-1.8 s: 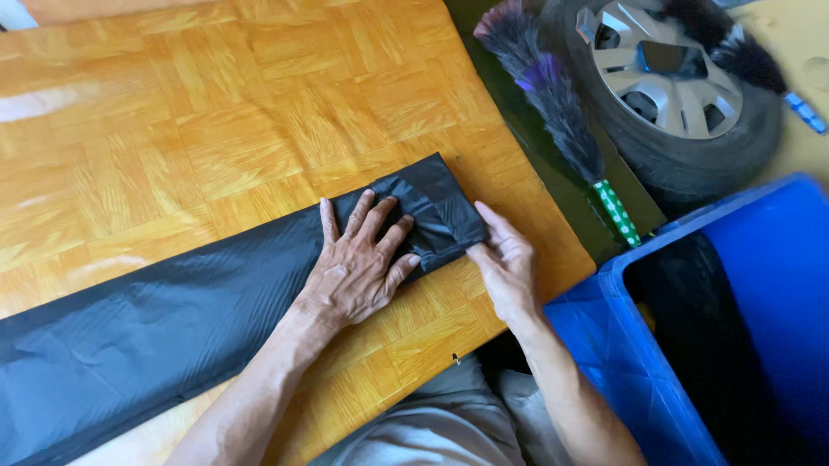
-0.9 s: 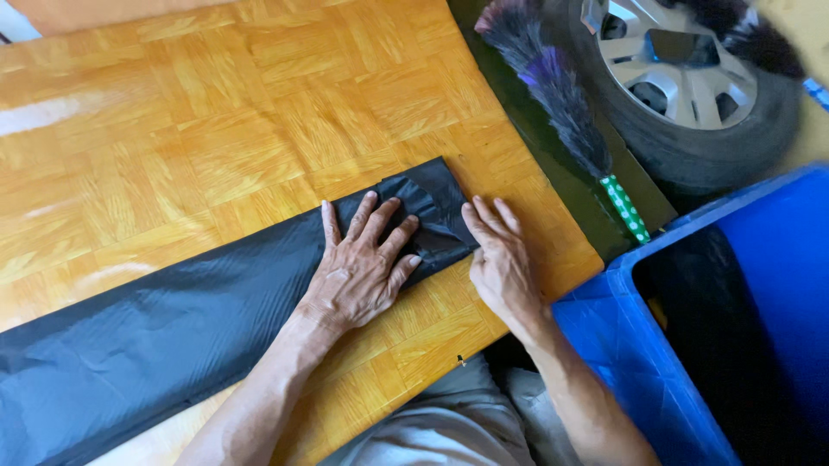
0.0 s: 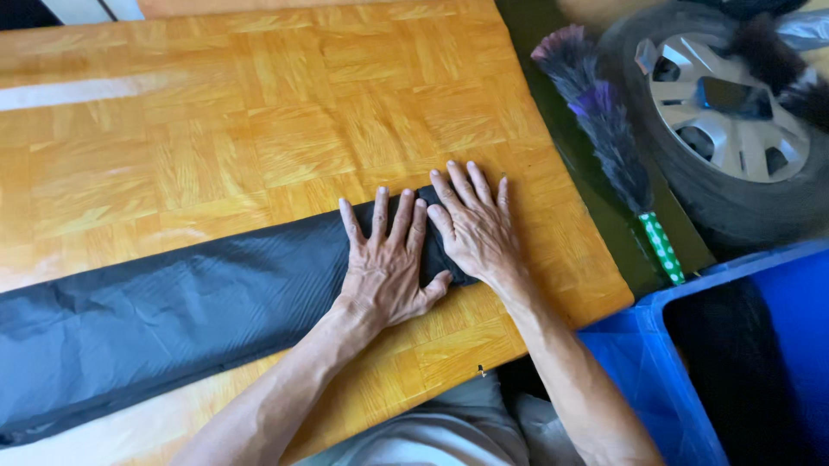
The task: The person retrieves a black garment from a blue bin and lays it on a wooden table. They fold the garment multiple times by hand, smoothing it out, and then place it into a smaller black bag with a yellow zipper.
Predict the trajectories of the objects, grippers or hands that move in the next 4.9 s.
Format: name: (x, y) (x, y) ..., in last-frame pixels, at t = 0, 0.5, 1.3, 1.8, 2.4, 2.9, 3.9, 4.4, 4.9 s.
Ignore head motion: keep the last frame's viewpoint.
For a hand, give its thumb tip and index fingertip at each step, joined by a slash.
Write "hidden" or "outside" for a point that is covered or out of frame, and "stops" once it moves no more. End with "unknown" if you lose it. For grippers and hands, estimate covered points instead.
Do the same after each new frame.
long folded black garment: (227, 298) (240, 298) (251, 306) (255, 296) (271, 272) (272, 267) (274, 268) (272, 264) (274, 272)
left hand: (449, 283)/(422, 206) (412, 299)/(368, 232) (284, 340)/(199, 299) (228, 337)/(131, 299) (127, 354)/(59, 354) outside outside outside outside
right hand: (433, 209)/(434, 172) (414, 228)/(434, 178) (382, 259)/(443, 180) (377, 258)/(440, 177) (387, 260)/(443, 178) (391, 261)/(443, 179) (383, 258)/(440, 179) stops

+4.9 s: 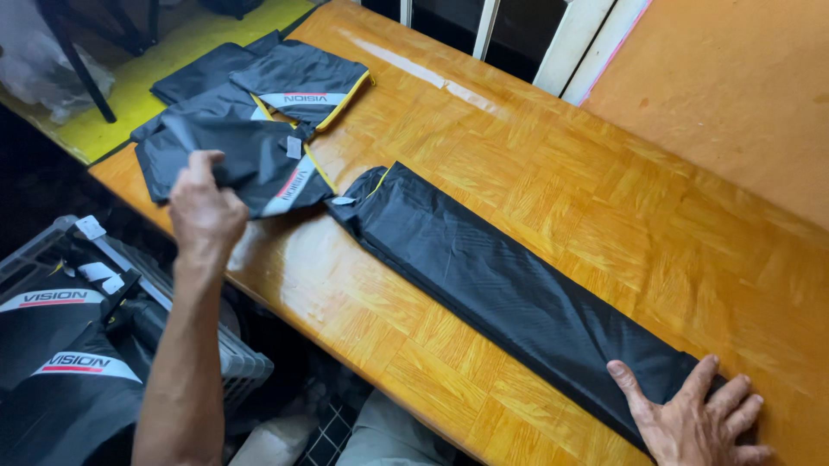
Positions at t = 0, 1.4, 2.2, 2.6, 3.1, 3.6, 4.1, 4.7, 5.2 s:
long folded black garment: (512, 295) (516, 297) (511, 281) (505, 277) (505, 278) (507, 280) (501, 285) (499, 282) (510, 293)
black pouch with yellow zipper: (249, 162) (616, 182) (747, 320) (739, 314) (739, 314) (733, 310) (731, 308) stops
left hand: (222, 188)/(218, 155) (598, 243)/(598, 243) (697, 328)/(717, 350) (690, 326)/(708, 348) (689, 325)/(711, 350) (684, 321)/(706, 347) (691, 323)/(704, 341) (640, 377)/(661, 355) (654, 365)/(668, 360)
right hand: (613, 362)/(719, 363) (613, 363)/(718, 363) (620, 370)/(724, 365) (620, 370)/(725, 365) (619, 370)/(725, 365) (619, 371)/(726, 366) (618, 370)/(721, 367) (615, 375)/(722, 366) (618, 378)/(710, 374)

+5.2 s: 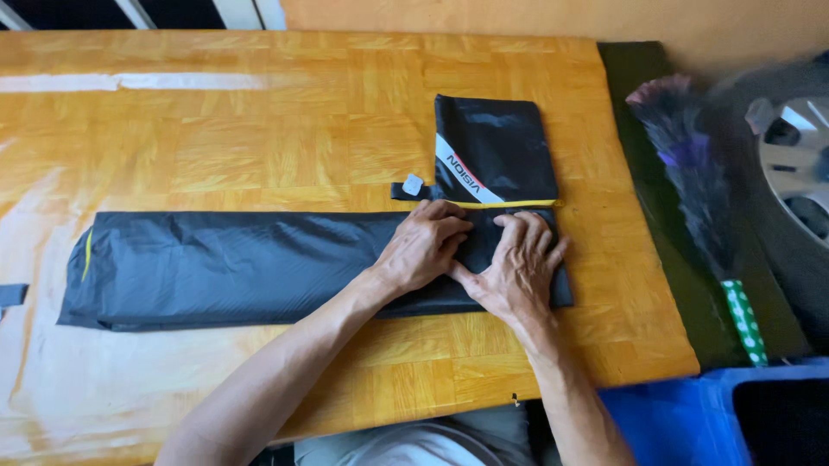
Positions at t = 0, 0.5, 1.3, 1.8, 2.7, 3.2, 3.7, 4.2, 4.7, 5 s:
long folded black garment: (317, 265) (295, 264) (328, 265) (329, 267) (313, 263) (318, 264) (304, 263) (301, 269) (305, 266) (292, 268)
left hand: (464, 239)/(472, 227) (478, 260)/(486, 241) (507, 293)/(526, 264) (505, 298)/(534, 251) (516, 301)/(523, 240) (510, 282)/(501, 244) (486, 260)/(503, 234) (480, 262)/(498, 238) (480, 266)/(494, 249) (476, 281)/(491, 245)
right hand: (447, 269)/(502, 218) (490, 272)/(540, 212) (553, 271)/(579, 262) (545, 269)/(592, 249) (559, 282)/(561, 240) (545, 269)/(555, 224) (491, 266)/(516, 226) (490, 266)/(511, 221) (527, 263)/(553, 246) (516, 267)/(549, 248)

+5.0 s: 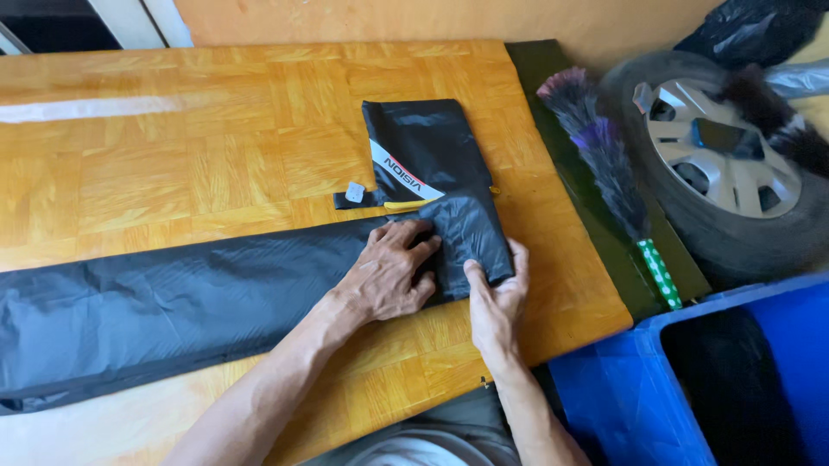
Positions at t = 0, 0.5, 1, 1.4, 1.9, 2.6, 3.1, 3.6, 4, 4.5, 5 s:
long folded black garment: (240, 295) (226, 296) (208, 302) (193, 305) (190, 305) (182, 309) (187, 312) (285, 301) (289, 297) (290, 298) (299, 299)
left hand: (432, 278)/(441, 241) (426, 286)/(422, 243) (402, 282)/(410, 240) (390, 296)/(387, 243) (375, 308)/(362, 223) (364, 267)/(337, 248) (360, 268)/(340, 240) (438, 268)/(426, 232) (435, 269)/(424, 249) (419, 256)/(399, 221) (399, 333)/(401, 287)
right hand: (467, 258)/(494, 237) (438, 278)/(464, 266) (425, 312)/(425, 250) (419, 313)/(401, 257) (393, 307)/(376, 246) (375, 318)/(376, 249) (346, 306)/(376, 236) (457, 225)/(464, 203) (431, 249)/(449, 210) (400, 330)/(420, 234) (419, 328)/(422, 243)

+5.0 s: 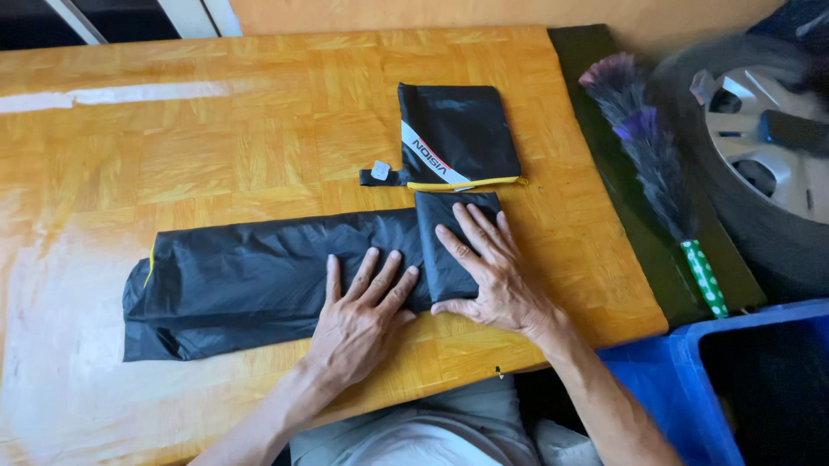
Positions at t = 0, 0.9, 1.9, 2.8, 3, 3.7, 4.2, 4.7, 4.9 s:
long folded black garment: (317, 274) (331, 238) (332, 243) (330, 233) (329, 235) (365, 237) (356, 243) (350, 242) (348, 242)
left hand: (412, 315)/(415, 270) (432, 288)/(428, 262) (425, 281)/(431, 252) (412, 298)/(394, 234) (400, 297)/(401, 252) (424, 271)/(414, 234) (447, 252)/(439, 212) (445, 249)/(437, 205) (448, 259)/(438, 208)
right hand: (431, 311)/(438, 227) (439, 266)/(423, 233) (494, 205)/(495, 189) (434, 234)/(452, 191) (429, 232)/(434, 192) (446, 240)/(452, 195) (457, 235)/(471, 184) (478, 223)/(505, 193) (480, 225)/(504, 192)

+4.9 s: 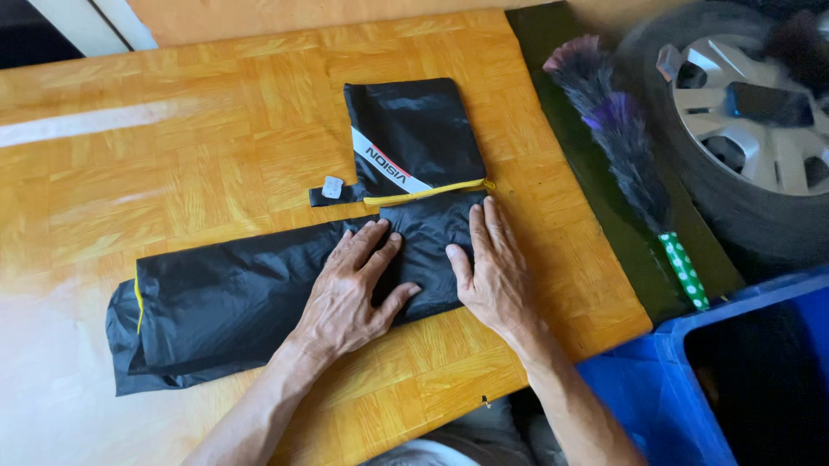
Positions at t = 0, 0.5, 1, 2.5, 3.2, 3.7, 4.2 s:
left hand: (418, 291)/(401, 235) (421, 328)/(421, 262) (417, 326)/(416, 257) (401, 318)/(412, 268) stops
right hand: (450, 246)/(472, 206) (432, 261)/(448, 213) (414, 278)/(435, 220) (396, 308)/(404, 206) (469, 197)/(483, 208) (478, 182)/(491, 192) (476, 242)/(488, 248)

